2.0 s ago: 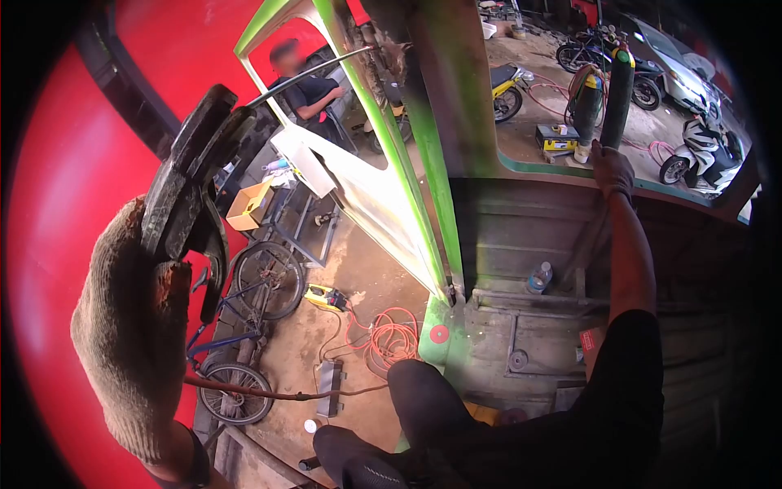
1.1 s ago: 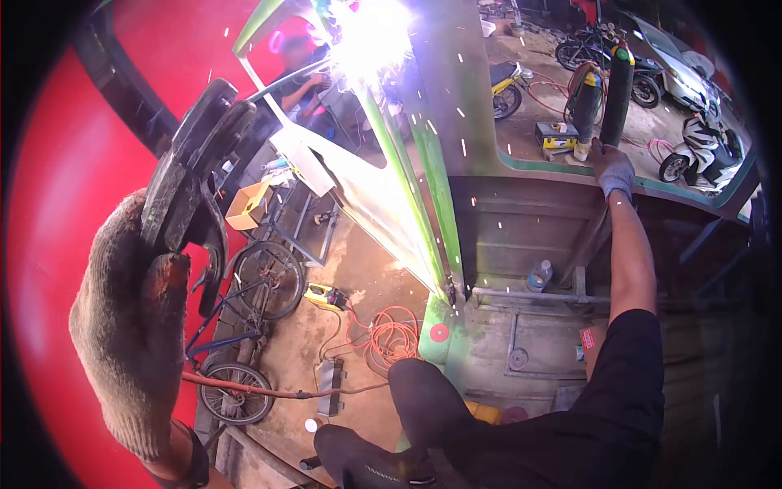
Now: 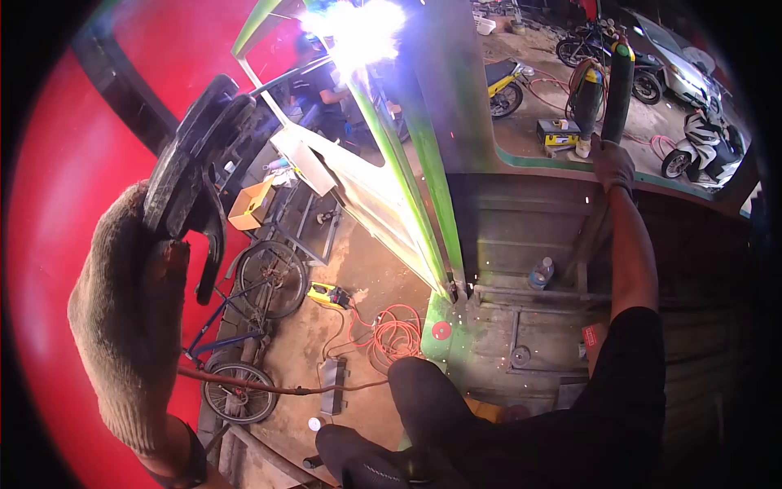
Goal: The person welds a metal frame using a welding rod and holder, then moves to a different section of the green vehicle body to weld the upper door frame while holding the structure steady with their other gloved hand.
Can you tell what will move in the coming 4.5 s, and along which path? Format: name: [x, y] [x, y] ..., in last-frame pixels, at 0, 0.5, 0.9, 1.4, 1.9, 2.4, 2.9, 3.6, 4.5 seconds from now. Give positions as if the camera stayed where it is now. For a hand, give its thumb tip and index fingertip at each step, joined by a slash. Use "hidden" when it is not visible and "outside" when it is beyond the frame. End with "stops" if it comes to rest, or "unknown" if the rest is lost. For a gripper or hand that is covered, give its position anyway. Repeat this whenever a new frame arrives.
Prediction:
black welding electrode holder with rod: [187, 175] [188, 167] [189, 163] [190, 162] [191, 159] [192, 157] [192, 155] [195, 149] [188, 145]
left hand: [158, 245]/[142, 188] [158, 240]/[144, 181] [159, 238]/[145, 181] [160, 238]/[148, 181] [161, 236]/[146, 174] [162, 231]/[150, 173] [163, 218]/[149, 170] [165, 215]/[153, 165] [157, 225]/[144, 165]

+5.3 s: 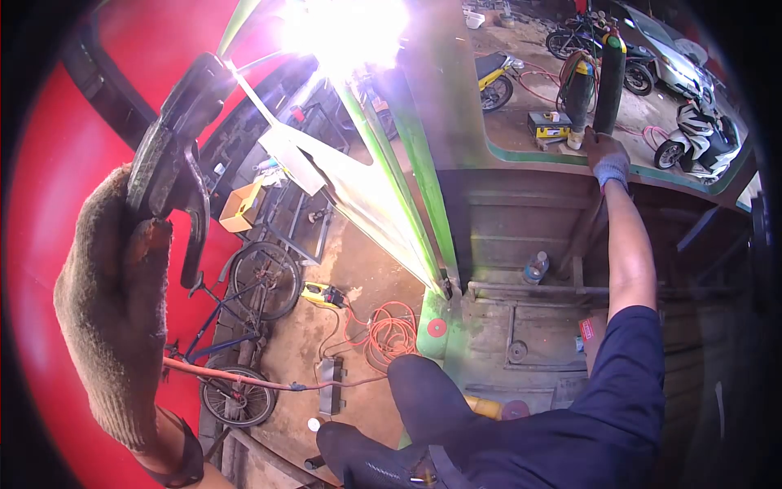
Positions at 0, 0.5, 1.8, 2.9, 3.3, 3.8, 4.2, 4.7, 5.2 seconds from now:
black welding electrode holder with rod: [171, 153] [175, 147] [65, 333] [161, 189] [172, 168] [165, 171] [166, 171] [170, 169] [176, 162]
left hand: [138, 217]/[128, 166] [149, 219]/[134, 169] [54, 306]/[47, 284] [148, 259]/[124, 201] [151, 237]/[137, 173] [141, 234]/[125, 183] [132, 238]/[125, 179] [151, 245]/[133, 181] [157, 224]/[136, 174]

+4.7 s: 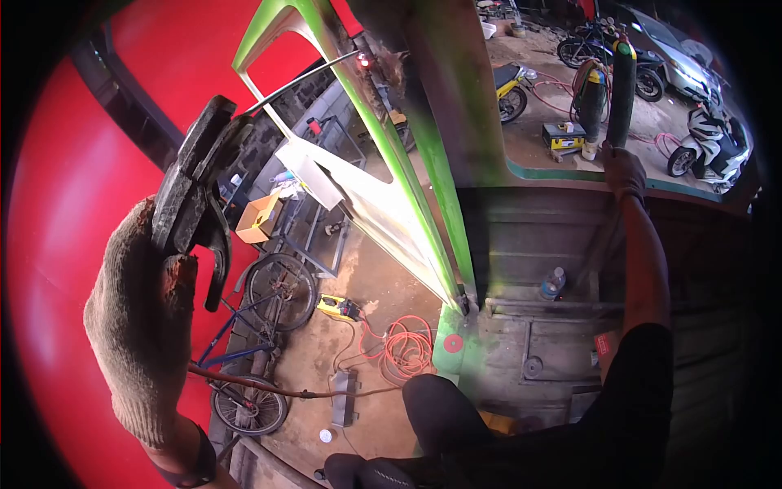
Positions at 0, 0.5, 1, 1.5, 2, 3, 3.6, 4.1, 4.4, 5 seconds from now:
black welding electrode holder with rod: [192, 192] [198, 186] [198, 180] [198, 174] [199, 171] [195, 167] [202, 168] [205, 164] [195, 164] [208, 162]
left hand: [172, 267]/[153, 203] [179, 248]/[156, 196] unknown

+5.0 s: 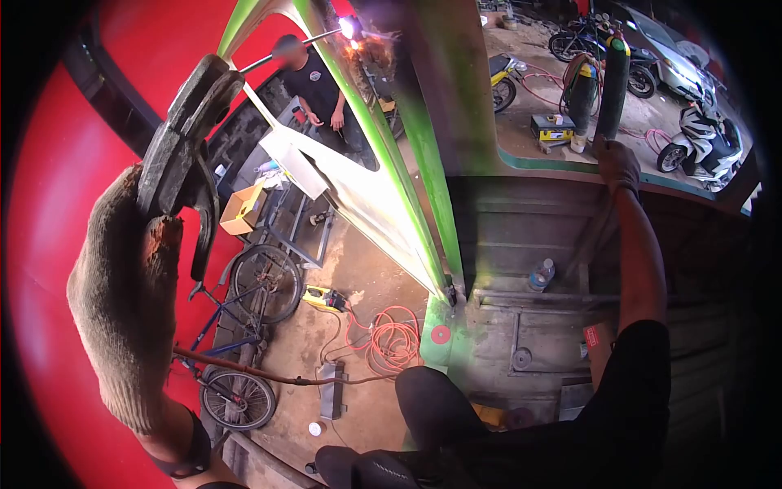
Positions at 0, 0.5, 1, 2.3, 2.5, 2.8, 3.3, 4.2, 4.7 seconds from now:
black welding electrode holder with rod: [181, 149] [183, 146] [171, 148] [184, 142] [186, 144] [184, 142] [182, 139] [188, 136] [178, 131]
left hand: [158, 226]/[137, 170] [161, 223]/[138, 168] [145, 221]/[127, 169] [164, 215]/[144, 163] [161, 211]/[146, 163] [164, 223]/[142, 168] [160, 219]/[137, 164] [168, 212]/[146, 160] [152, 199]/[136, 148]

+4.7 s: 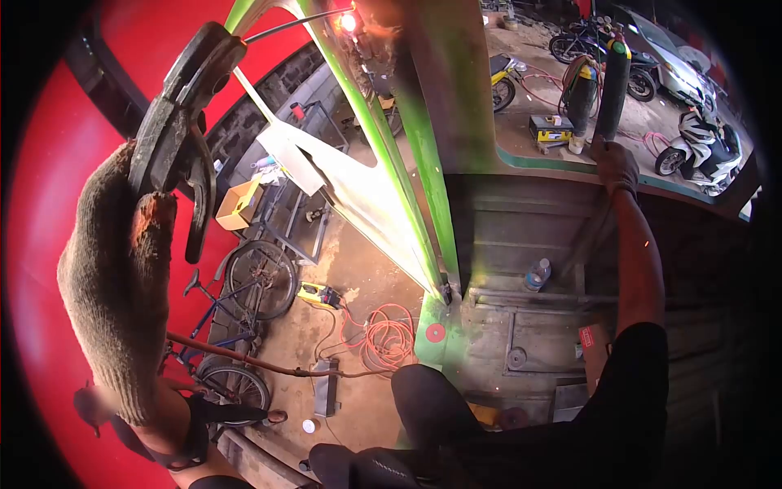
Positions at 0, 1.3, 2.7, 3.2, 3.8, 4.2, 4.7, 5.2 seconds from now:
black welding electrode holder with rod: [176, 120] [190, 119] [192, 113] [197, 109] [194, 107] [198, 107] [176, 103] [196, 103]
left hand: [147, 188]/[133, 137] [171, 188]/[148, 143] [170, 182]/[151, 137] [173, 174]/[157, 133] [176, 177]/[150, 135] [174, 174]/[154, 133] [146, 177]/[136, 134] [162, 173]/[152, 125]

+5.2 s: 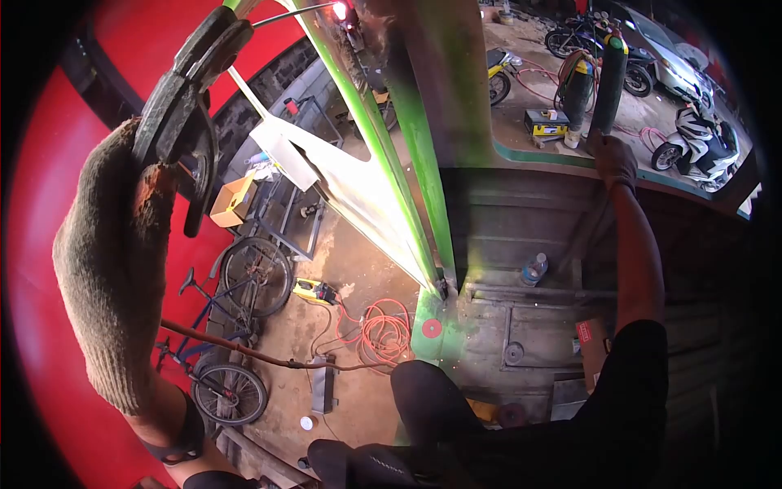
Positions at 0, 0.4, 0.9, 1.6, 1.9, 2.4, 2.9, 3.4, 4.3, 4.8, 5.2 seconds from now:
black welding electrode holder with rod: [181, 98] [186, 98] [179, 93] [186, 95] [183, 93] [180, 93] [190, 89] [176, 86] [192, 88] [188, 83] [195, 83]
left hand: [147, 172]/[137, 123] [161, 171]/[143, 129] [142, 172]/[132, 124] [162, 167]/[143, 129] [149, 169]/[136, 125] [147, 168]/[136, 128] [150, 160]/[139, 116] [142, 162]/[132, 119] [167, 156]/[151, 118] [153, 162]/[143, 117] [162, 154]/[148, 111]

